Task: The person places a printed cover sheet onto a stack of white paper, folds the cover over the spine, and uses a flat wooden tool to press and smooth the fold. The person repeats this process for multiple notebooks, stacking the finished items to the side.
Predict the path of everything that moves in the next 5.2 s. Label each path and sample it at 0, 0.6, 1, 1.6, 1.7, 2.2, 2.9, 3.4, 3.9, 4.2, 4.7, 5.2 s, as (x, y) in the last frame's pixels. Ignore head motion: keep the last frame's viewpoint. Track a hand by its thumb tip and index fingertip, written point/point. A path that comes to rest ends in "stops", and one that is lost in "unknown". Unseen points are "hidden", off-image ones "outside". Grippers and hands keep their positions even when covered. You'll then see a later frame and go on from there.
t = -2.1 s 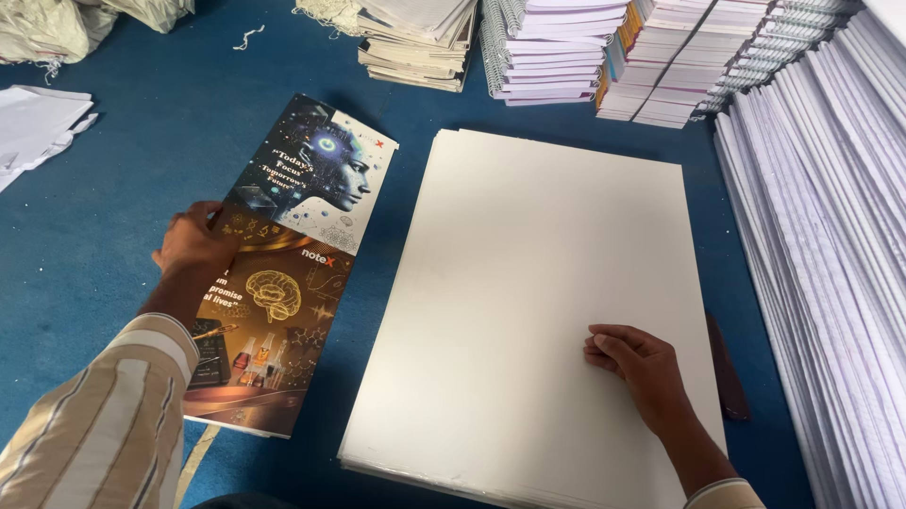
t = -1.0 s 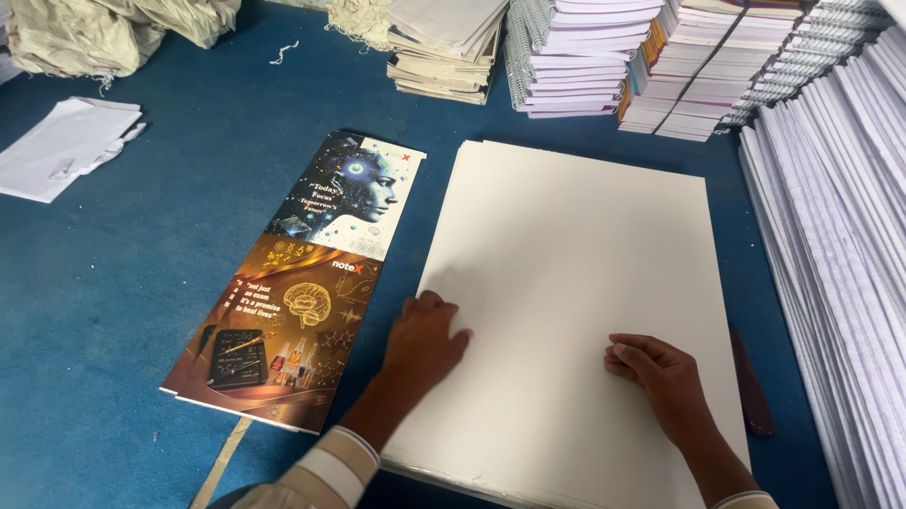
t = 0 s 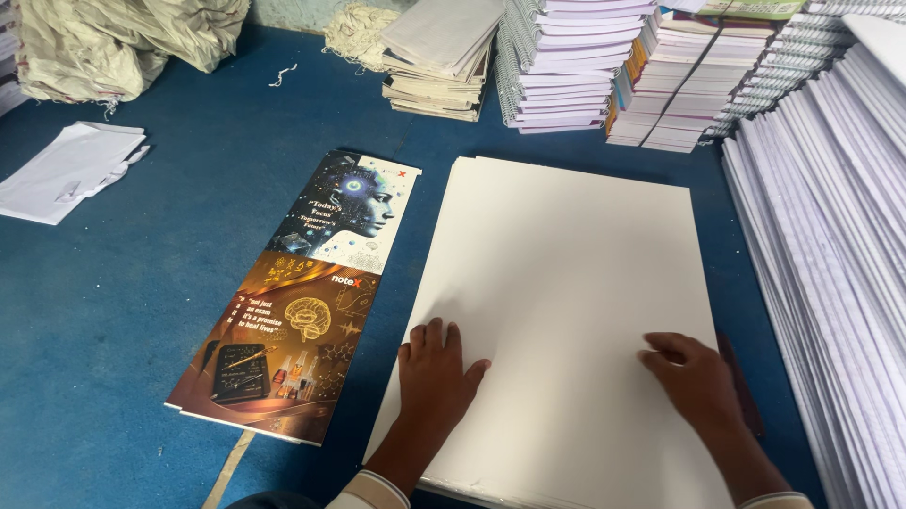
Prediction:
printed cover sheet with white reverse and power symbol: (563, 314) (563, 314) (570, 313) (589, 318) (592, 321) (609, 321) (629, 320) (627, 320) (605, 320) (602, 318) (584, 309) (567, 304)
left hand: (484, 367)/(448, 329) (466, 350)/(436, 316) (441, 329)/(424, 309) (447, 317)/(440, 310) (448, 317)/(443, 309) (462, 331)/(456, 308) (479, 337)/(466, 306) (483, 339)/(470, 307) (483, 340)/(470, 307) (483, 342)/(469, 308) (483, 344)/(467, 312) (480, 342)/(465, 314)
right hand: (642, 354)/(650, 337) (704, 380)/(731, 370) (708, 380)/(721, 383) (718, 373)/(731, 380) (724, 373)/(731, 378) (775, 371)/(777, 367) (780, 335)/(776, 330) (734, 314)/(728, 310) (678, 328)/(675, 287) (649, 321)/(681, 274) (589, 332)/(631, 270) (569, 320)/(595, 272)

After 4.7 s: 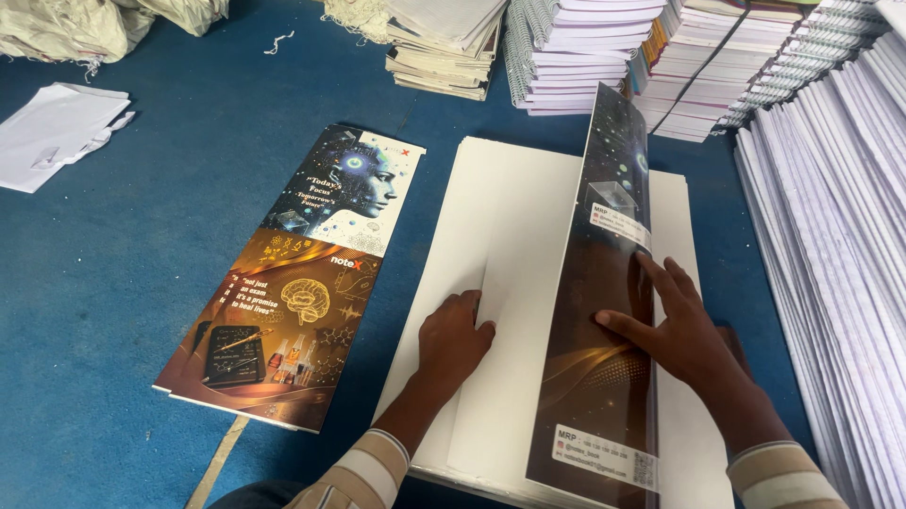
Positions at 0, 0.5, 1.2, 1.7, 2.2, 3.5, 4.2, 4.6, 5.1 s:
printed cover sheet with white reverse and power symbol: (597, 297) (580, 291) (565, 290) (558, 293) stops
left hand: (490, 329)/(474, 296) (488, 327)/(472, 298) (478, 318)/(475, 299) (496, 323)/(477, 306) (491, 326)/(479, 310) (486, 323)/(483, 308) (525, 311)/(509, 292) (528, 302)/(521, 275) (533, 293)/(528, 250)
right hand: (601, 321)/(645, 258) (582, 307)/(609, 260) (562, 306)/(606, 257) (544, 310)/(587, 259) (535, 309)/(578, 260) (532, 315)/(573, 264) stops

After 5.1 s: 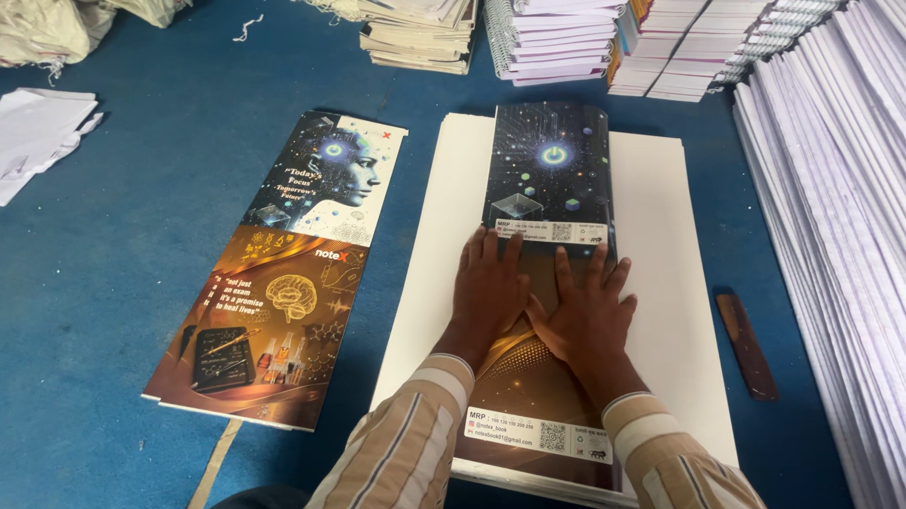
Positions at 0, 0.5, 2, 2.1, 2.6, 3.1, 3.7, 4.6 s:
flat brown wooden tool: (746, 346) (746, 346) (746, 346) (746, 346) (742, 342) (743, 335) (644, 237) (605, 272)
left hand: (524, 276)/(515, 231) (530, 274)/(513, 233) (533, 270)/(515, 226) (533, 270)/(515, 227) (531, 270)/(513, 227) (531, 269)/(510, 225) (532, 270)/(509, 225) (557, 274)/(523, 219)
right hand: (524, 296)/(563, 249) (525, 300)/(566, 253) (651, 279)/(650, 265) (688, 286)/(685, 273) (743, 343)/(765, 350) (740, 336)/(759, 326) (645, 242)/(631, 212) (603, 279)/(599, 251)

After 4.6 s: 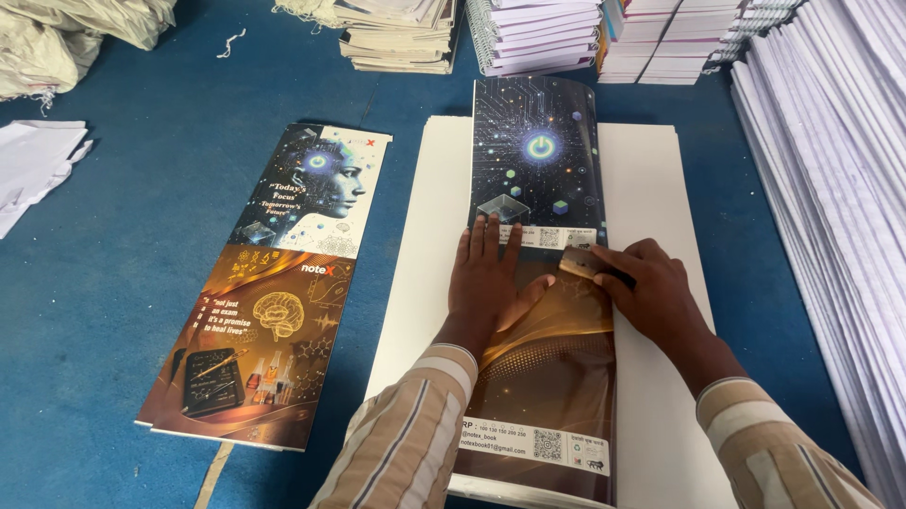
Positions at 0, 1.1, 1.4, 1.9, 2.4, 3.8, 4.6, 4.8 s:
flat brown wooden tool: (602, 271) (601, 228) (603, 219) (600, 199) (599, 181) (605, 149) (608, 131) (610, 128)
right hand: (601, 278)/(596, 249) (600, 241)/(597, 214) (599, 233)/(597, 207) (598, 215)/(598, 189) (599, 199)/(599, 174) (601, 166)/(611, 145) (604, 148)/(615, 134) (604, 145)/(617, 130)

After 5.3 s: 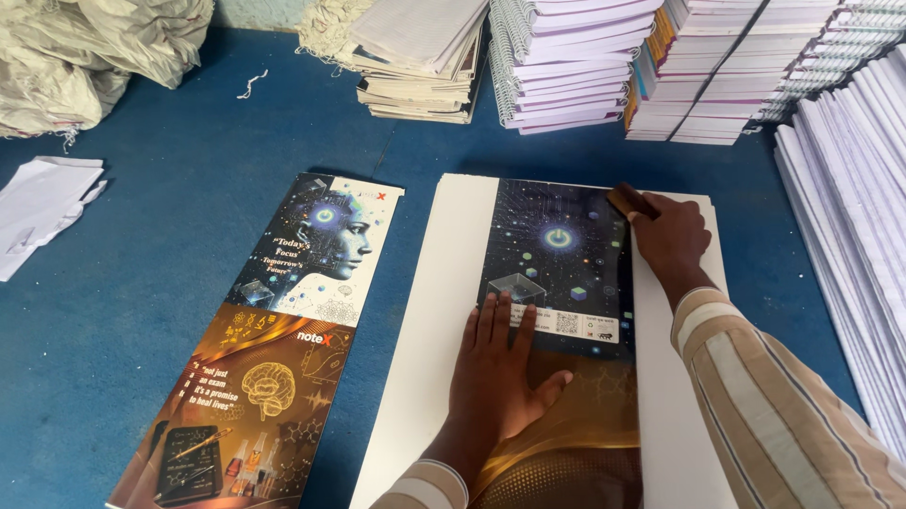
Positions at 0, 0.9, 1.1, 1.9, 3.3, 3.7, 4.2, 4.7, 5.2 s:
printed cover sheet with white reverse and power symbol: (552, 352) (555, 359) (555, 359) (559, 358) (560, 363) stops
flat brown wooden tool: (640, 208) (635, 238) (636, 244) (634, 270) (637, 330) (635, 345) (635, 366) (633, 370) (633, 376)
left hand: (567, 372)/(526, 304) (571, 373)/(530, 304) (572, 372)/(531, 303) (574, 373)/(533, 304) (560, 364)/(536, 319) stops
right hand: (632, 215)/(644, 198) (629, 247)/(638, 223) (630, 253)/(637, 228) (629, 279)/(636, 251) (630, 341)/(632, 308) (629, 357)/(630, 321) (627, 377)/(629, 341) (628, 382)/(628, 346) (627, 387)/(623, 348)

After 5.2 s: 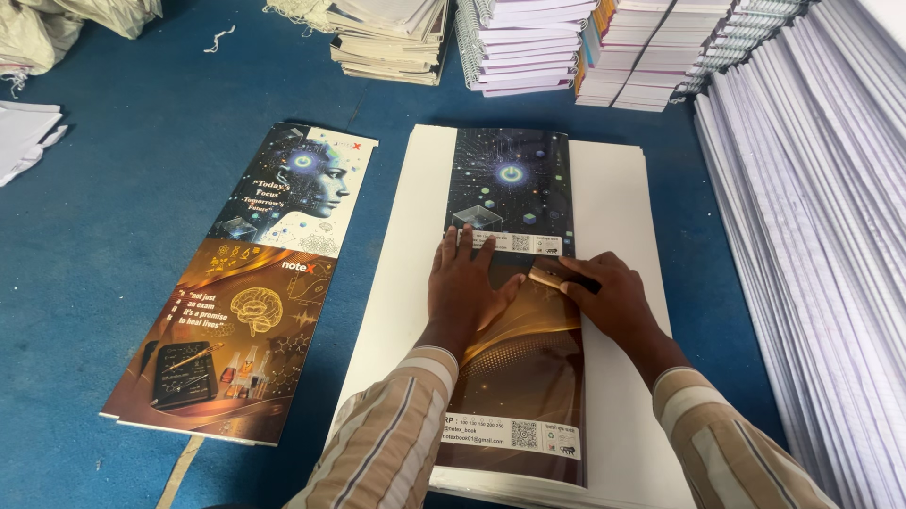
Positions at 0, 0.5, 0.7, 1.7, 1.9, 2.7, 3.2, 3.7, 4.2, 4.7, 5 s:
flat brown wooden tool: (569, 280) (568, 300) (568, 310) (569, 342) (568, 346) (568, 365) (568, 384) (567, 401) (571, 425) (571, 435) (570, 432)
right hand: (564, 289)/(563, 258) (564, 308)/(561, 277) (565, 320)/(561, 287) (565, 351)/(560, 319) (564, 355)/(559, 323) (564, 377)/(559, 342) (567, 396)/(557, 358) (568, 413)/(554, 375) (572, 439)/(550, 401) (572, 453)/(548, 415) (574, 450)/(549, 411)

